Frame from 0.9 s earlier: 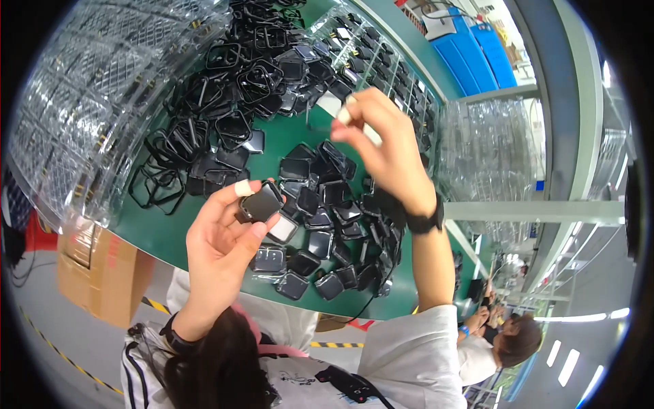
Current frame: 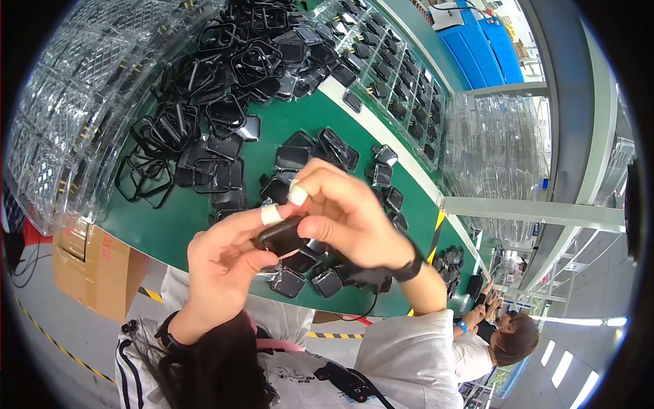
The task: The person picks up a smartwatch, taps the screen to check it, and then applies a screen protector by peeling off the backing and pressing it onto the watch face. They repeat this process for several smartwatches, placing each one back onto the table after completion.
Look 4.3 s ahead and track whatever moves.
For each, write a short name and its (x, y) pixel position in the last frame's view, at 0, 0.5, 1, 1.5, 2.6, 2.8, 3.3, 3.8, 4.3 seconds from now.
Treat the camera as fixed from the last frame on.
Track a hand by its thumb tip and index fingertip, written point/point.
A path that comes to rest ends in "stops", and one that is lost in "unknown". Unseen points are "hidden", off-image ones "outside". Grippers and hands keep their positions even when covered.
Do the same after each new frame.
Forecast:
black smartwatch: (282, 236) (269, 215) (288, 223) hidden (320, 247) (322, 249) (330, 249) (327, 249) (325, 278)
clear screen protector cover: (353, 101) (361, 99) (377, 239) (369, 249) (334, 242) (338, 250) (349, 261) (337, 252) (339, 275)
left hand: (274, 251)/(273, 205) (262, 233)/(263, 190) (279, 239)/(282, 198) unknown
right hand: (296, 215)/(291, 192) (355, 111)/(358, 88) (367, 268)/(394, 239) (361, 274)/(380, 246) (332, 251)/(343, 223) (331, 260)/(345, 232) (343, 261)/(356, 232) (333, 261)/(345, 237) (328, 280)/(348, 264)

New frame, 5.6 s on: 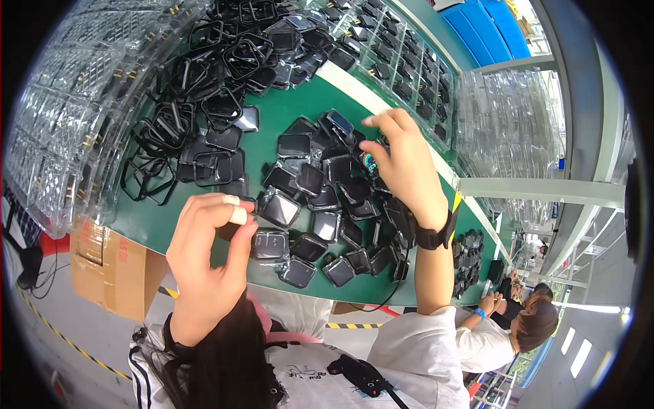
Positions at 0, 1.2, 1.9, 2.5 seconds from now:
bunch of dark watch covers: (301, 140) (300, 158) (298, 104) (291, 89)
left hand: (249, 225)/(245, 215) (271, 226)/(281, 201) (266, 222)/(272, 191) (287, 190)/(286, 163)
right hand: (366, 144)/(370, 123) (307, 178)/(295, 138) (307, 107)/(305, 80) (325, 172)/(315, 138)

